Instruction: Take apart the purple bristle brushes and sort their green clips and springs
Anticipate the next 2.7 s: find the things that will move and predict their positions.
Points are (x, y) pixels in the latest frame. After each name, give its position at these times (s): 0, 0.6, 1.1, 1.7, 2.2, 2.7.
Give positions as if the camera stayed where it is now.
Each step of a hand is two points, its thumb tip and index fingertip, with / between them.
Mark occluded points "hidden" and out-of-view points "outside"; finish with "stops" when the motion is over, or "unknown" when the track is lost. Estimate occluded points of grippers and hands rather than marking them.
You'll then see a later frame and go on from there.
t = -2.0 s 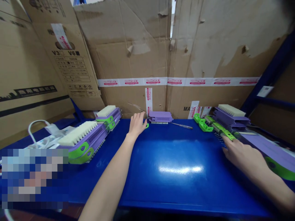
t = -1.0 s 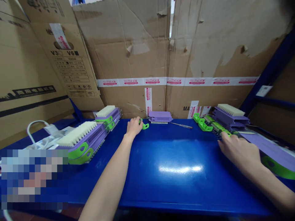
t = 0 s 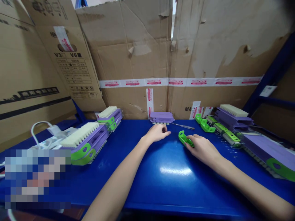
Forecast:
green end clip: (185, 139) (215, 138) (214, 135) (217, 137) stops
left hand: (171, 133)/(167, 134) (169, 132)/(166, 133) (169, 132)/(166, 133) (145, 126)/(143, 129) stops
right hand: (187, 142)/(188, 143) (216, 141)/(217, 140) (213, 138)/(215, 137) (245, 128)/(250, 126) unknown

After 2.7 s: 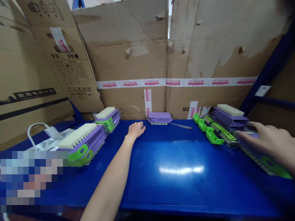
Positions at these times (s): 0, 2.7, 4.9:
purple brush shell: (159, 118) (154, 123) hidden
purple bristle brush: (263, 152) (188, 142) (153, 140)
clear plastic cover: hidden (170, 134) (135, 138)
cream lint roller: hidden (173, 131) (138, 135)
green end clip: (275, 167) (205, 157) (165, 149)
left hand: (145, 127)/(142, 129) (156, 124)/(147, 116) (146, 116)/(146, 122)
right hand: (233, 127)/(244, 123) (190, 144)/(189, 127) unknown

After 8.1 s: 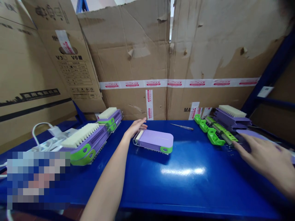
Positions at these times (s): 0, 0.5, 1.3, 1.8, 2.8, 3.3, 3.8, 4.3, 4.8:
purple brush shell: (260, 139) (265, 148) stops
purple bristle brush: (154, 141) (154, 141) (162, 123) (162, 123) (146, 126) (146, 124) (149, 125) stops
thin screwdriver: (183, 126) (183, 126) (183, 126) (183, 126) (183, 126) (183, 126) (181, 126) (182, 121) (177, 121)
clear plastic cover: (136, 138) (136, 138) (150, 120) (158, 131) (173, 129) (170, 127) stops
cream lint roller: (139, 135) (139, 135) (153, 117) (155, 120) (159, 125) (159, 124) (161, 126) stops
green end clip: (166, 150) (166, 150) hidden hidden (134, 127) (135, 125) (136, 124) (138, 122) (140, 120)
left hand: (147, 117)/(146, 122) (147, 117)/(146, 122) (140, 113)/(140, 118) (162, 122)/(160, 121) (155, 122)/(152, 121) (159, 130)/(152, 117) (162, 133)/(156, 119) (159, 128)/(157, 118) (162, 124)/(160, 119)
right hand: (236, 141)/(237, 136) (213, 139)/(215, 130) (164, 124)/(169, 117) (164, 128)/(167, 120) (168, 132)/(168, 119) (168, 133)/(174, 120) (181, 125)/(180, 117) (182, 122)/(179, 117) (175, 123)/(172, 118)

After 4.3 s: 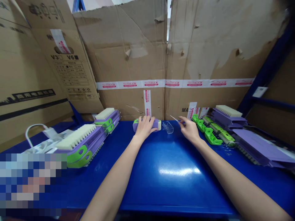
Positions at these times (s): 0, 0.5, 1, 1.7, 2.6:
thin screwdriver: (179, 122) (172, 122) (172, 124) (170, 125) hidden
cream lint roller: (159, 125) (159, 126) (159, 126) (159, 126) (171, 119)
left hand: (157, 129)/(155, 119) (160, 124)/(158, 120) (161, 124)/(159, 120) (164, 123)/(160, 120) (171, 115)/(171, 114)
right hand: (180, 123)/(177, 117) (173, 123)/(170, 118) (172, 126)/(170, 119) (173, 128)/(168, 120) (172, 123)/(172, 112)

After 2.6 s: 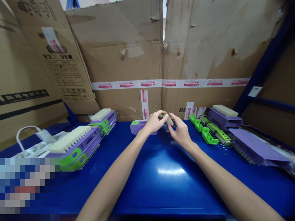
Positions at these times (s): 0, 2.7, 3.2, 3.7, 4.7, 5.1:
purple bristle brush: (142, 127) (143, 126) (143, 126) (143, 125) (151, 125) (154, 126)
cream lint roller: (168, 119) hidden hidden hidden (236, 154) (236, 154)
left hand: (168, 116)/(168, 114) (150, 126)/(144, 121) (150, 126)/(144, 121) (150, 126)/(144, 121) (154, 129)/(153, 120) (156, 132)/(156, 121)

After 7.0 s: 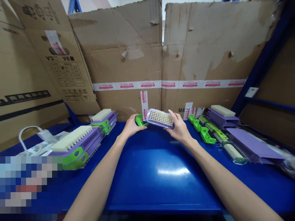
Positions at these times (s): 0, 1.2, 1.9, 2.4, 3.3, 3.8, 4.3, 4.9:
purple bristle brush: (160, 118) (173, 109) (153, 115) (158, 124) (154, 124) (153, 121) stops
green end clip: (140, 121) (143, 130) (142, 130) (142, 128) (140, 127) stops
small green button plate: hidden (171, 138) hidden hidden (180, 128) (177, 130) (162, 133) hidden
left hand: (146, 127)/(140, 115) (147, 132)/(146, 121) (145, 131)/(143, 123) (144, 131)/(143, 129) (157, 136)/(157, 133) (158, 137)/(158, 127) (160, 134)/(162, 130) (160, 123)/(161, 124)
right hand: (166, 127)/(169, 110) (170, 117)/(183, 109) (155, 125)/(169, 108) (159, 130)/(166, 117) (184, 130)/(180, 124) (180, 130)/(176, 124) (160, 132)/(160, 122) (159, 130)/(159, 120)

